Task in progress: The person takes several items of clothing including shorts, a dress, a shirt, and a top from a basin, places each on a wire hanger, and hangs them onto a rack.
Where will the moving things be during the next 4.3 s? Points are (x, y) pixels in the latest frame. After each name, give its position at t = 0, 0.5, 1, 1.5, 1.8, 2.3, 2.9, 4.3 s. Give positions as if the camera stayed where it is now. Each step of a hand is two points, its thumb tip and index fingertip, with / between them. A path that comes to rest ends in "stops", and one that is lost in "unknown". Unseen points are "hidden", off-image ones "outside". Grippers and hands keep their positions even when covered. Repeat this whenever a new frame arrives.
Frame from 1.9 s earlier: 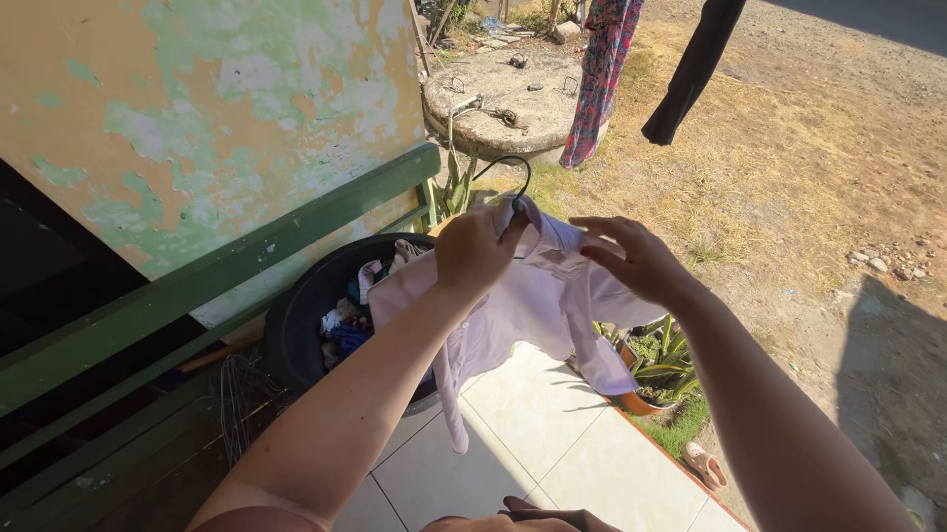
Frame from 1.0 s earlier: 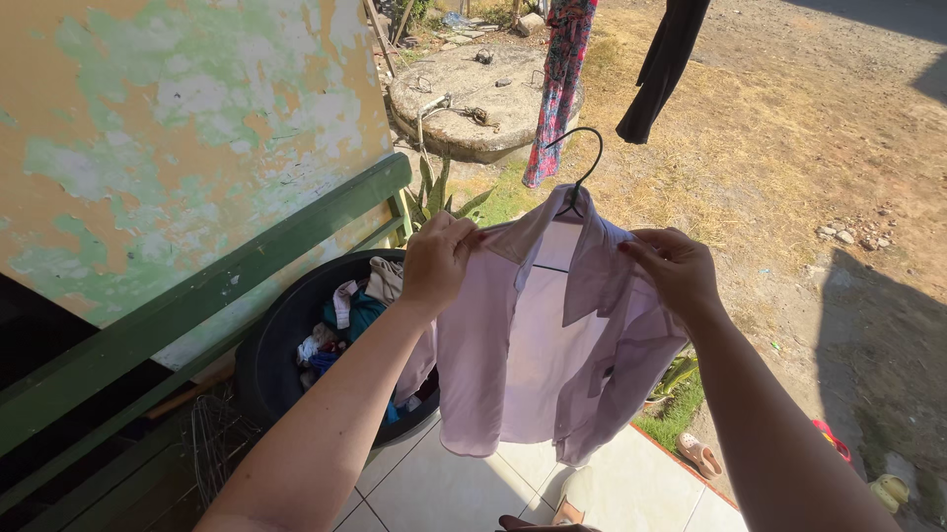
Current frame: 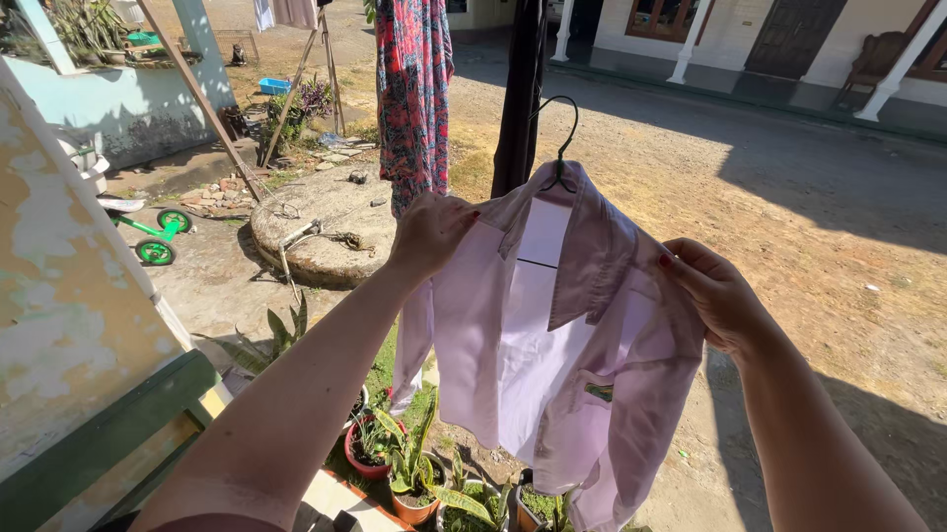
lilac collared shirt: (547, 332) (630, 216) (596, 127) (499, 106) (496, 96) (539, 94) (487, 107) (364, 177)
green wire hanger: (559, 167) (664, 39) outside outside outside outside outside hidden
left hand: (472, 215)/(462, 211) (553, 139)/(549, 92) (511, 22)/(507, 39) (510, 29)/(500, 17) outside outside (493, 12)/(497, 8) (241, 385)/(241, 369)
right hand: (672, 257)/(650, 261) (750, 115)/(734, 124) (696, 15)/(684, 23) outside outside outside outside (238, 367)/(242, 363)

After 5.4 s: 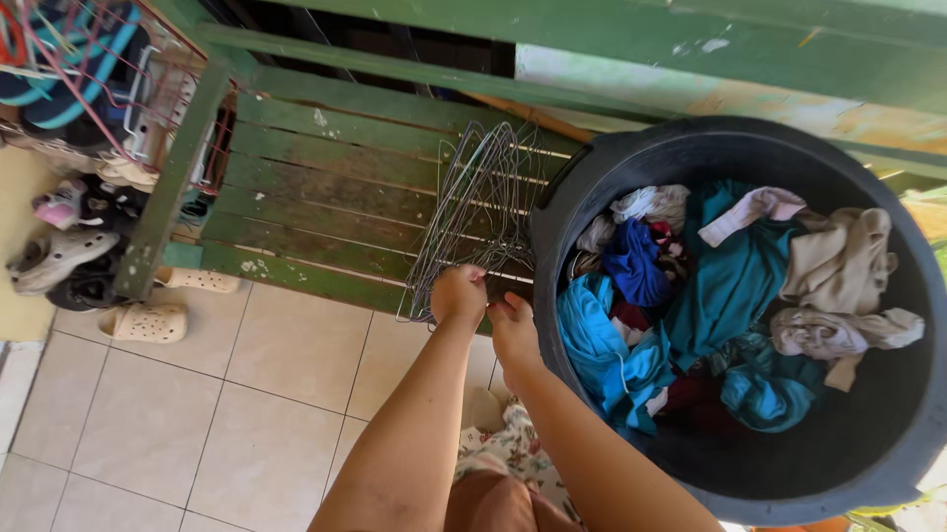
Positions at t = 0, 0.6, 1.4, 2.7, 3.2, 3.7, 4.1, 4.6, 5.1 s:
blue shirt with dark collar: (610, 352) (610, 352) (637, 391) (667, 360) outside (756, 324) (749, 341) (782, 413) (739, 389)
thin wire hanger: hidden (483, 219) (727, 325) (885, 335) outside (886, 113) (792, 205) outside outside
left hand: (478, 278)/(480, 272) (473, 253)/(476, 254) (629, 327)/(607, 327) (700, 245)/(689, 214) outside outside (834, 220)/(800, 196) outside/(929, 321) (697, 338)/(731, 297)
right hand: (491, 311)/(505, 298) (487, 290)/(512, 291) (691, 381)/(695, 335) outside/(909, 445) outside/(898, 409) (888, 395)/(909, 359) outside/(935, 381) (903, 439)/(926, 304) outside

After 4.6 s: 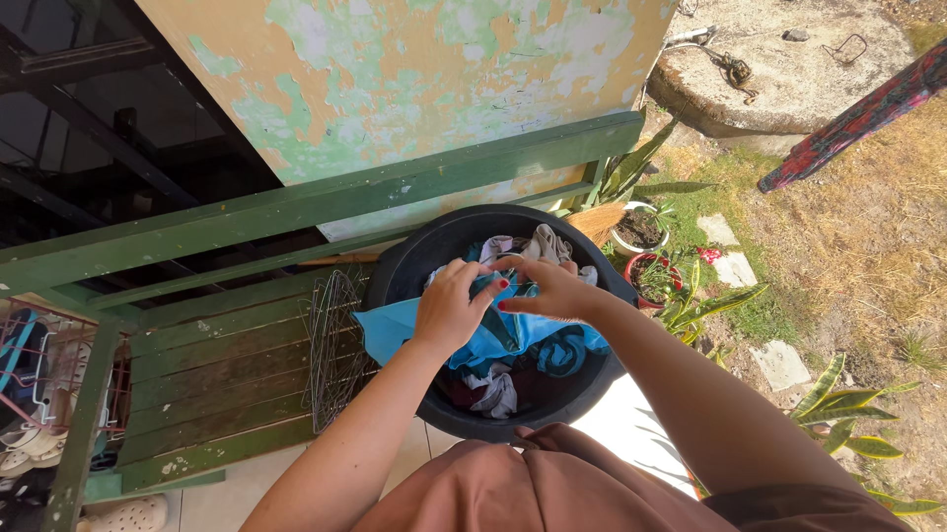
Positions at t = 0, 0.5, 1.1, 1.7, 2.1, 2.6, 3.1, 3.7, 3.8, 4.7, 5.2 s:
blue shirt with dark collar: (473, 332) (492, 342) (522, 358) (516, 364) (517, 367) (530, 368) (521, 341) (599, 305) (644, 304) outside outside
thin wire hanger: (496, 273) (578, 264) (567, 330) (527, 327) (531, 325) (564, 318) (544, 287) (683, 209) (774, 198) outside outside
left hand: (503, 285)/(485, 269) (477, 329)/(483, 300) (504, 344)/(500, 331) (507, 356)/(504, 341) (518, 357)/(506, 349) (502, 379)/(496, 373) (493, 303)/(489, 262) (605, 210)/(606, 211) (671, 207)/(677, 204) outside outside
right hand: (505, 317)/(495, 263) (554, 275)/(564, 292) (571, 330)/(574, 332) (520, 344)/(526, 350) (533, 344)/(535, 348) (576, 324)/(583, 322) (553, 297)/(563, 302) (739, 279)/(733, 283) (825, 283)/(830, 286) outside outside

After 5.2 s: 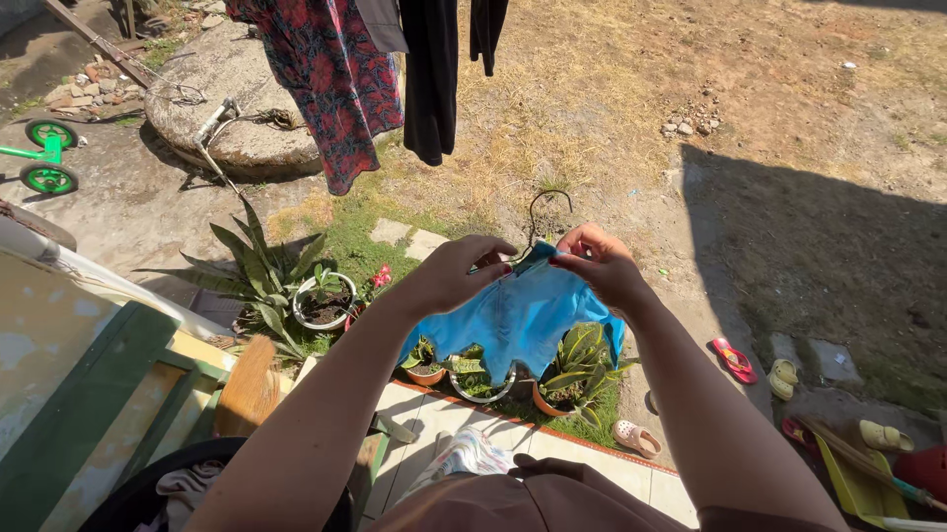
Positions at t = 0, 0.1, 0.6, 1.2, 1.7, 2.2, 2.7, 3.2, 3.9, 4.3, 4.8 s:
blue shirt with dark collar: (518, 313) (507, 312) (506, 257) (566, 173) (617, 85) outside outside outside outside outside outside
thin wire hanger: (531, 239) (525, 224) (497, 164) (622, 17) outside outside outside outside outside outside hidden
left hand: (505, 273)/(511, 253) (506, 250)/(513, 245) (485, 190)/(496, 195) (625, 76)/(625, 76) outside outside outside outside outside outside outside
right hand: (554, 265)/(561, 256) (546, 257)/(554, 248) (587, 230)/(612, 186) (563, 177)/(577, 178) (677, 2)/(682, 1) outside outside outside outside outside outside

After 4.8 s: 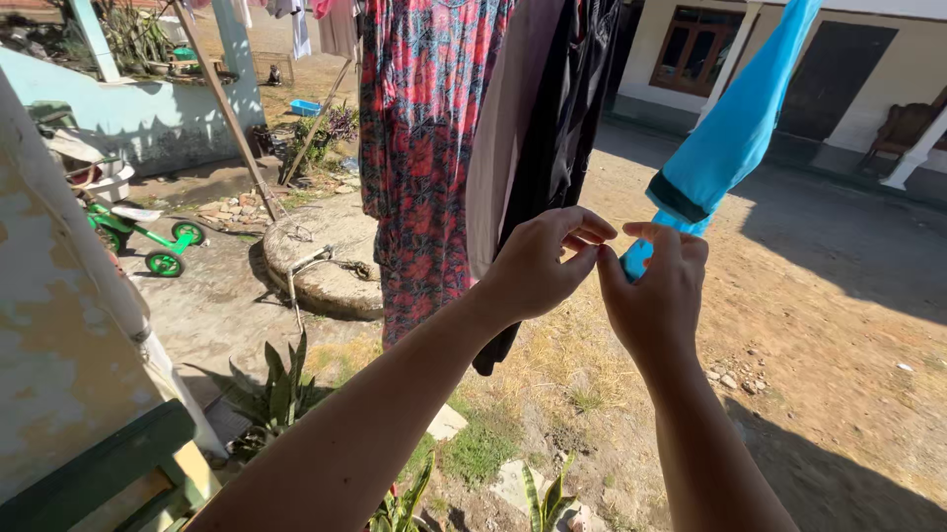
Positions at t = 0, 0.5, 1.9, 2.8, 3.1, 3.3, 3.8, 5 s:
left hand: (596, 249)/(605, 234) outside outside outside outside outside outside outside
right hand: (603, 253)/(636, 229) outside outside outside outside outside outside outside

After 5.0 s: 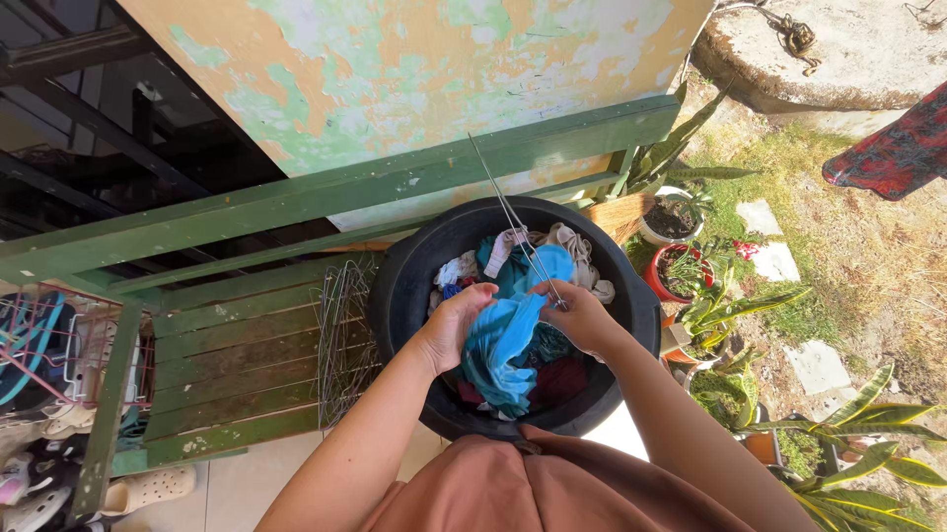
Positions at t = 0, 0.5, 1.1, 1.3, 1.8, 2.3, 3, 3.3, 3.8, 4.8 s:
blue shorts: (506, 337) (490, 306) (485, 316) (486, 313) (487, 309) (453, 307) (471, 290) (473, 274) (490, 271) (538, 350)
thin wire hanger: (521, 236) (509, 218) (552, 240) (530, 241) (559, 242) (463, 277) (477, 230) (452, 204) (467, 223) (565, 293)
left hand: (487, 305)/(498, 304) (503, 338)/(488, 304) (477, 281)/(482, 276) (489, 287)/(487, 276) (437, 289)/(456, 286) (402, 284)/(401, 251) (487, 216)/(493, 222) (463, 192)/(453, 203) (447, 210)/(435, 213) (584, 293)/(562, 286)
right hand: (534, 316)/(528, 298) (504, 306)/(508, 312) (513, 285)/(517, 278) (487, 315)/(509, 287) (548, 280)/(559, 254) (550, 310)/(553, 334) (522, 298)/(490, 300) (525, 306)/(515, 276) (559, 288)/(576, 284) (574, 324)/(590, 308)

